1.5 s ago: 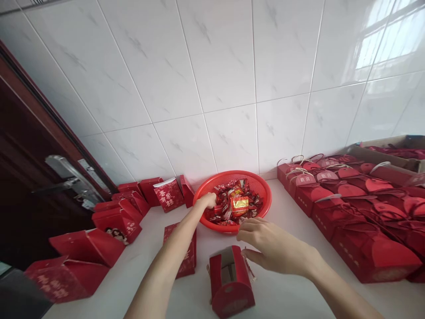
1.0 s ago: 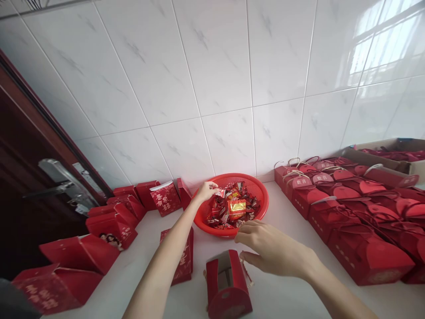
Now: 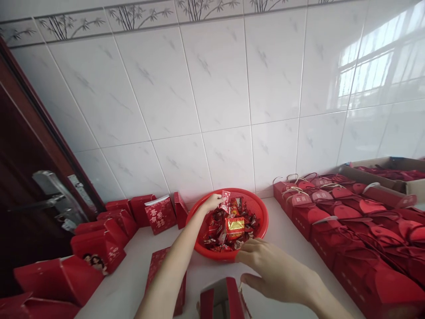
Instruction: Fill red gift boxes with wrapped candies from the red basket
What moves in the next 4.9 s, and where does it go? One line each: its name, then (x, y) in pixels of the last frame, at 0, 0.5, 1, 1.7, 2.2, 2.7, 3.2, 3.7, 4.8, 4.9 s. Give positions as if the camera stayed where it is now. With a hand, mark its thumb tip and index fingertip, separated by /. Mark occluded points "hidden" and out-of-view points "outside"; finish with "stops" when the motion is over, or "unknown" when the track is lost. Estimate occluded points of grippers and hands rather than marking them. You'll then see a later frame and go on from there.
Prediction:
bunch of red candy packets with polka-dot wrapper: (225, 200) (239, 215) (243, 237) (246, 232) (261, 213) (262, 208) (263, 207) (259, 211) stops
left hand: (232, 198)/(225, 204) (240, 220)/(235, 228) (236, 234)/(247, 246) (225, 231)/(225, 215) (231, 213)/(233, 209) (235, 212)/(228, 212) (237, 195)/(227, 201) (239, 202)/(232, 206) (233, 222)/(238, 222) (232, 219)/(238, 220)
right hand: (244, 277)/(243, 275) (246, 225)/(244, 215) (243, 237)/(243, 238) (249, 235)/(246, 231) (265, 212)/(266, 209) (265, 208)/(262, 202) (265, 208)/(260, 202) (261, 212)/(257, 209) (258, 213)/(257, 214) (259, 212)/(257, 214)

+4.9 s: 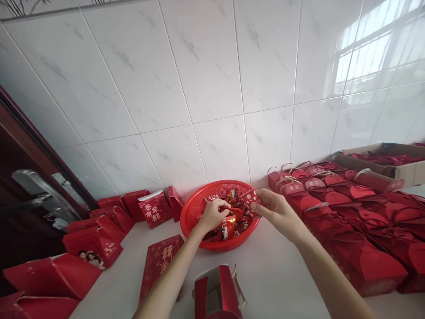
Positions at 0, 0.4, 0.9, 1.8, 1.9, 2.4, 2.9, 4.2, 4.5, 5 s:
bunch of red candy packets with polka-dot wrapper: (249, 201) (246, 203) (238, 211) (243, 206) (243, 205) (236, 201) (234, 198) (232, 200) stops
left hand: (226, 210)/(231, 211) (221, 205)/(220, 213) (217, 207)/(220, 210) (223, 237)/(226, 225) (226, 236)/(228, 226) (225, 229)/(229, 222) (216, 211)/(220, 214) (215, 207)/(216, 214) (216, 207)/(217, 208) (218, 207)/(217, 203)
right hand: (249, 203)/(248, 204) (247, 205)/(248, 204) (241, 215)/(240, 215) (246, 208)/(244, 207) (245, 210)/(245, 207) (236, 201)/(237, 201) (233, 196)/(237, 197) (232, 199)/(235, 200) (230, 203)/(231, 203) (231, 199)/(234, 199)

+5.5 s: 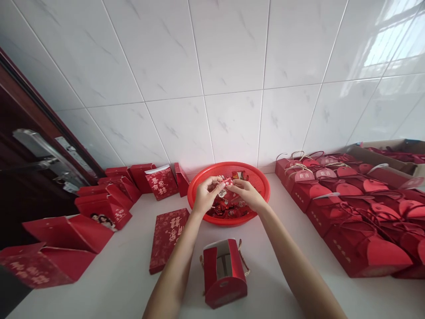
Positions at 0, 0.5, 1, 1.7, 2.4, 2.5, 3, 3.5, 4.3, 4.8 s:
bunch of red candy packets with polka-dot wrapper: (231, 183) (240, 179) (238, 179) (238, 180) (238, 180) (239, 180) (238, 180) (238, 180) (240, 178) (241, 178)
left hand: (226, 183)/(223, 182) (217, 198)/(224, 197) (215, 218)/(222, 211) (222, 221)/(228, 211) (228, 217)/(231, 217) (228, 217)/(233, 217) (229, 218)/(234, 214) (231, 216)/(235, 205) (225, 191)/(222, 179) (223, 193)/(221, 181)
right hand: (226, 187)/(228, 187) (237, 181)/(242, 180) (236, 183)/(241, 182) (236, 183)/(240, 181) (236, 183)/(241, 182) (236, 183)/(242, 183) (236, 183)/(243, 183) (236, 183)/(242, 182) (238, 180)/(243, 180) (239, 180)/(242, 179)

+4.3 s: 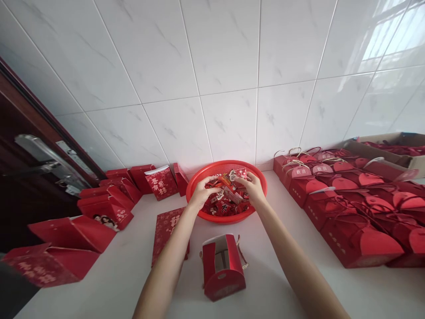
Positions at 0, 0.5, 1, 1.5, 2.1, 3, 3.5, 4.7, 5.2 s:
red gift box with rope handles: (223, 268) (223, 268) (223, 268) (223, 268) (223, 268) (225, 263) (226, 260) (243, 250) (243, 250)
bunch of red candy packets with polka-dot wrapper: (236, 175) (238, 175) (238, 175) (241, 175) (241, 177) (181, 235) (198, 244) (239, 244) (237, 251)
left hand: (222, 189)/(220, 178) (220, 190)/(218, 179) (222, 193)/(223, 183) (230, 209)/(233, 208) (213, 245)/(224, 242) (218, 251)/(222, 232) (209, 238)/(214, 239) (241, 263)/(228, 221) (240, 263)/(228, 223)
right hand: (235, 177)/(239, 178) (235, 177)/(239, 176) (237, 176)/(241, 177) (238, 176)/(242, 177) (238, 177)/(242, 176) (201, 220)/(194, 206) (212, 228)/(207, 220) (243, 236)/(242, 232) (241, 235)/(230, 236)

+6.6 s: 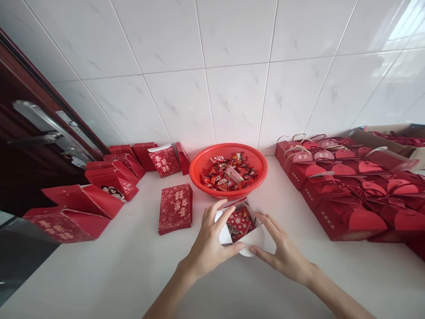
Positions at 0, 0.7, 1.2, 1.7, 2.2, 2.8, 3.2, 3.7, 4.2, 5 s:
red gift box with rope handles: (239, 229) (237, 226) (232, 227) (230, 225) (232, 224) (232, 224) (232, 231) (231, 234) (236, 235) (256, 221)
left hand: (240, 241)/(237, 207) (230, 230)/(228, 199) (210, 230)/(221, 203) (218, 220)/(222, 201) (225, 224)/(227, 209) (225, 221)/(229, 212) (225, 228)/(222, 204) (194, 206)/(201, 196) (245, 188)/(259, 172) (249, 214)/(248, 208)
right hand: (252, 247)/(251, 213) (246, 246)/(248, 211) (245, 248)/(246, 218) (247, 241)/(239, 220) (245, 250)/(242, 217) (235, 219)/(235, 206) (244, 222)/(239, 219) (261, 204)/(266, 213) (231, 206)/(237, 210) (246, 196)/(252, 204)

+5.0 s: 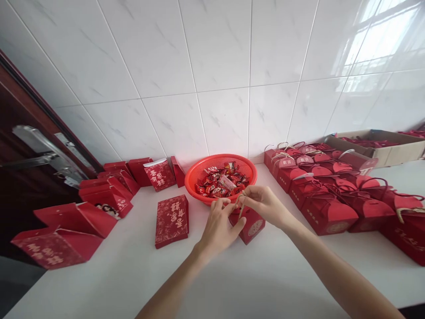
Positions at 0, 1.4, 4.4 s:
red gift box with rope handles: (248, 222) (301, 204) hidden
left hand: (242, 217)/(241, 212) outside unknown
right hand: (237, 198)/(243, 206) (305, 175)/(310, 182) unknown

